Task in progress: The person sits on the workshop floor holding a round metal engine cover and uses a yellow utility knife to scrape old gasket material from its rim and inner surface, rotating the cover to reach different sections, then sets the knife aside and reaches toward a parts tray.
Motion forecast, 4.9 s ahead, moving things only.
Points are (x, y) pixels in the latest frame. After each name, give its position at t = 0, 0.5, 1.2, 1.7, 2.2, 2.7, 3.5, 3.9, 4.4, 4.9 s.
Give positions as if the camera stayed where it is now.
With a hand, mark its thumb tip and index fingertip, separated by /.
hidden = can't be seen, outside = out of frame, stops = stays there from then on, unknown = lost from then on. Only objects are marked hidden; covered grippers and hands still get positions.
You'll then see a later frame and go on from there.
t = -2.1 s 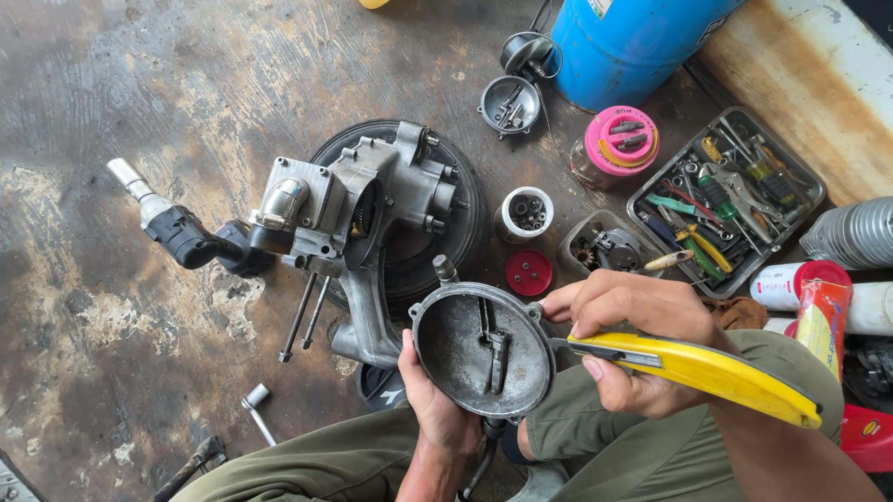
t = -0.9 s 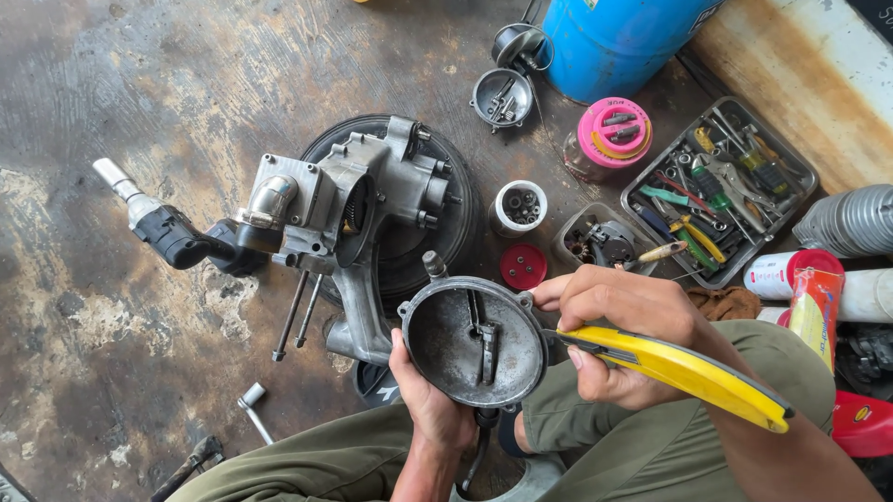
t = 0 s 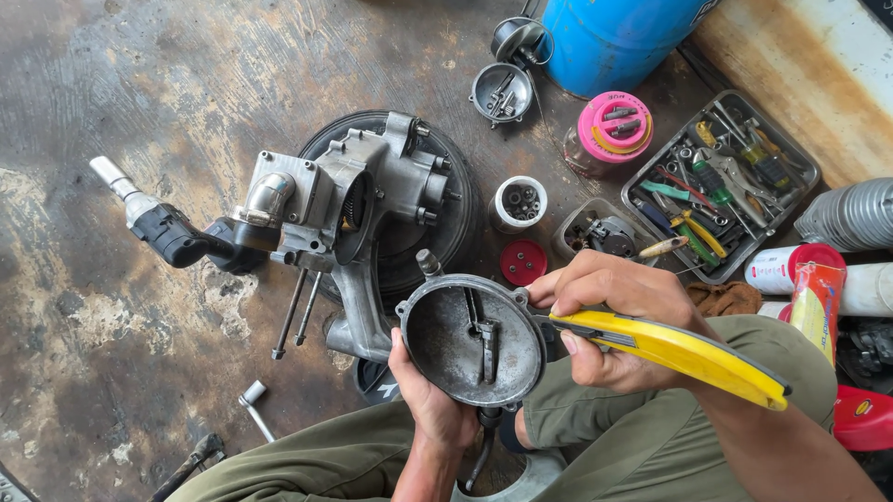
yellow utility knife: (671, 349) (670, 358) (667, 361) (662, 354) (662, 353) (668, 357) (658, 342) (661, 352) (671, 383) (653, 376)
right hand: (571, 334)/(564, 314) (571, 344)/(560, 322) (572, 348)/(561, 323) (567, 337)/(557, 313) (565, 341)/(553, 319) (573, 346)/(562, 325) (562, 327)/(556, 308) (567, 340)/(560, 319) (566, 363)/(558, 338) (551, 356)/(545, 327)

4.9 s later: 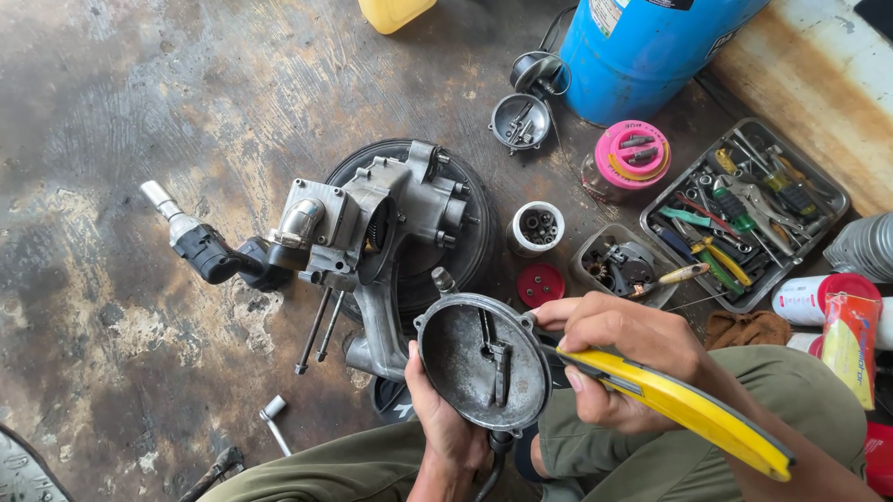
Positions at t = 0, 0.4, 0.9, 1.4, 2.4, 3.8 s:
round metal engine cover: (484, 363) (484, 360) (485, 358) (492, 369) (498, 339) (472, 327)
yellow utility knife: (678, 402) (665, 384) (692, 349) (704, 378) (683, 348) (524, 452)
left hand: (410, 347)/(463, 319) (411, 349)/(461, 321) (412, 346)/(461, 319) (425, 342)/(484, 314) (413, 351)/(486, 312) (404, 365)/(449, 330)
right hand: (574, 379)/(568, 349) (572, 362)/(563, 337) (590, 326)/(597, 298) (597, 369)/(588, 335) (589, 334)/(592, 299) (491, 429)/(486, 414)

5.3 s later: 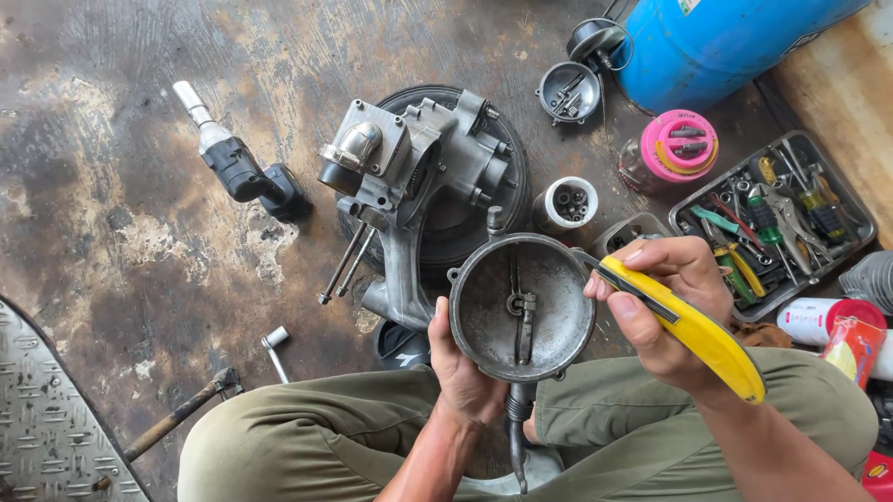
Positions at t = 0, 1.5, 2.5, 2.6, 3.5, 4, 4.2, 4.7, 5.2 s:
round metal engine cover: (523, 307) (548, 340) (557, 339) (555, 342) (547, 335) (541, 325) (539, 325) (534, 324) (525, 320)
yellow utility knife: (684, 322) (697, 318) (695, 288) (669, 305) (645, 344) (627, 330) (624, 336) (617, 337) (608, 342)
left hand: (441, 303)/(499, 275) (484, 326)/(542, 316) (514, 322)/(565, 287) (517, 316)/(567, 290) (525, 312)/(557, 289) (521, 294)/(538, 268) (521, 289)/(555, 294) (517, 279)/(544, 292) (498, 272)/(539, 291)
right hand: (620, 301)/(637, 261) (599, 315)/(616, 287) (601, 302)/(615, 282) (583, 323)/(593, 301) (569, 354)/(578, 326) (563, 341)/(565, 320) (560, 349)/(557, 331) (554, 343)/(548, 328) (544, 348)/(539, 330)

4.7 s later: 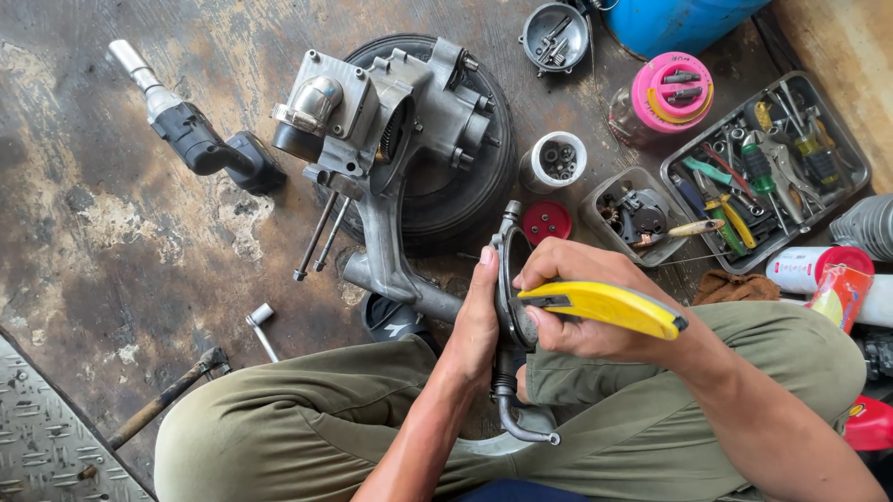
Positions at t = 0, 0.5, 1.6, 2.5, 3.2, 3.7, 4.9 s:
round metal engine cover: (516, 293) (507, 289) (492, 278) (489, 276) (477, 266) stops
yellow utility knife: (601, 304) (592, 309) (593, 327) (593, 353) (596, 356) (588, 347) (598, 341)
left hand: (497, 247)/(526, 259) (477, 240)/(523, 259) (436, 235)/(506, 258) (418, 228)/(496, 252) (400, 245)/(468, 229) stops
right hand: (536, 312)/(529, 297) (526, 318)/(519, 300) (524, 330)/(511, 316) (520, 336)/(506, 328) (525, 336)/(513, 332) (516, 337)/(504, 329) (531, 339)/(512, 327)

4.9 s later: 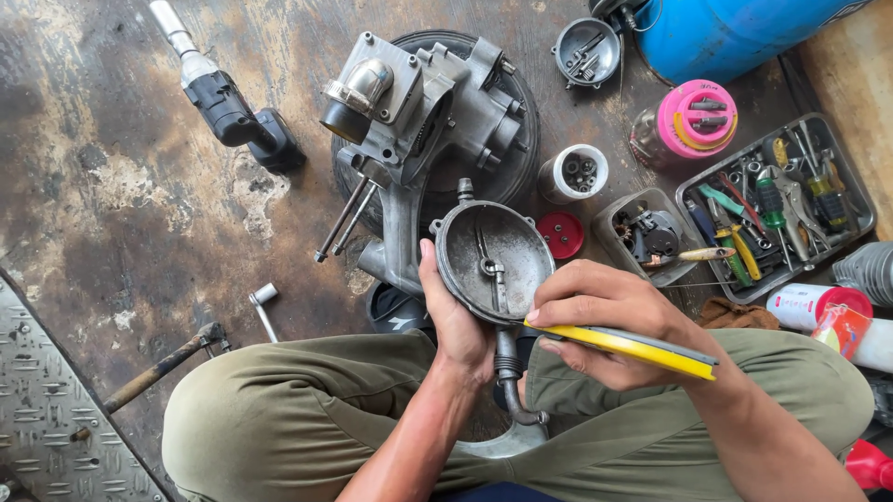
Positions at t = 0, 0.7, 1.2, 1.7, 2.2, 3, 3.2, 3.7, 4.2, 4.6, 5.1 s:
round metal engine cover: (495, 264) (501, 266) (509, 270) (512, 275) (512, 274) (506, 269) (505, 267) (521, 284) stops
yellow utility knife: (621, 347) (619, 352) (628, 346) (628, 340) (625, 339) (631, 340) (645, 343) (775, 290) (748, 299) (669, 328) (661, 322)
left hand: (419, 242)/(487, 226) (414, 232)/(502, 228) (443, 234)/(511, 233) (446, 232)/(530, 244) (445, 231)/(527, 240) (435, 235)/(507, 230) (430, 243)/(495, 228) (437, 259)/(504, 237) (442, 261)/(509, 241) (445, 258)/(509, 239) (446, 259)/(516, 240)
right hand: (553, 340)/(535, 328) (546, 335)/(533, 329) (556, 337)/(542, 335) (557, 343)/(543, 342) (556, 340)/(543, 342) (559, 335)/(543, 337) (571, 333)/(557, 340) (654, 304)/(670, 264) (647, 312)/(660, 274) (584, 320)/(596, 295) (583, 320)/(590, 293)

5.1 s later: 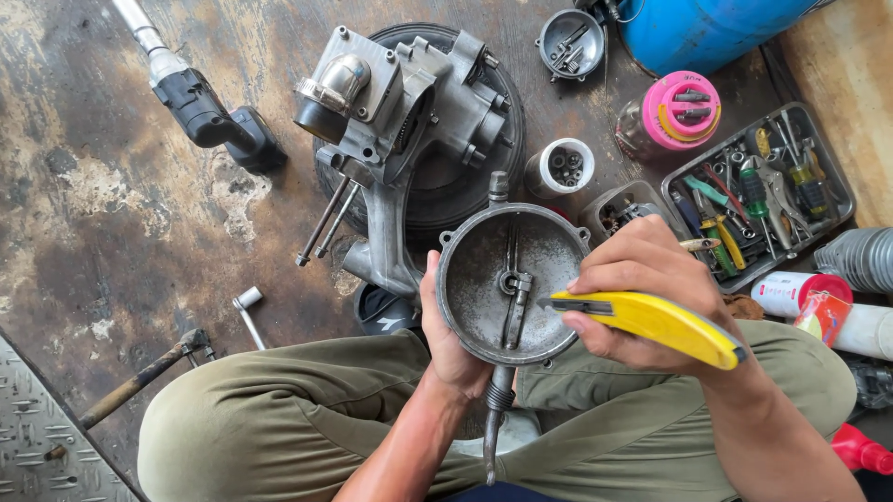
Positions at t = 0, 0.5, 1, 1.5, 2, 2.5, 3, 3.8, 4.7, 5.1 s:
round metal engine cover: (513, 283) (518, 281) (518, 283) (524, 285) (527, 286) (528, 285) (529, 285) (567, 313) (562, 322) (554, 332)
yellow utility knife: (649, 319) (645, 319) (658, 302) (630, 302) (630, 299) (716, 267) (717, 281) (673, 248) (665, 293) (633, 306)
left hand: (430, 258)/(502, 237) (435, 257)/(508, 232) (435, 257)/(507, 234) (444, 256)/(522, 236) (447, 256)/(525, 237) (444, 258)/(513, 234) (453, 261)/(523, 237) (525, 285)/(572, 258) (523, 282)/(512, 231) (525, 274)/(524, 252)
right hand: (571, 318)/(578, 292) (577, 302)/(578, 286) (577, 294)/(585, 271) (557, 306)/(560, 279) (554, 317)/(563, 290) (629, 284)/(625, 255) (632, 292)/(636, 259) (620, 243)/(614, 209) (592, 293)/(595, 269) (561, 307)/(560, 287)

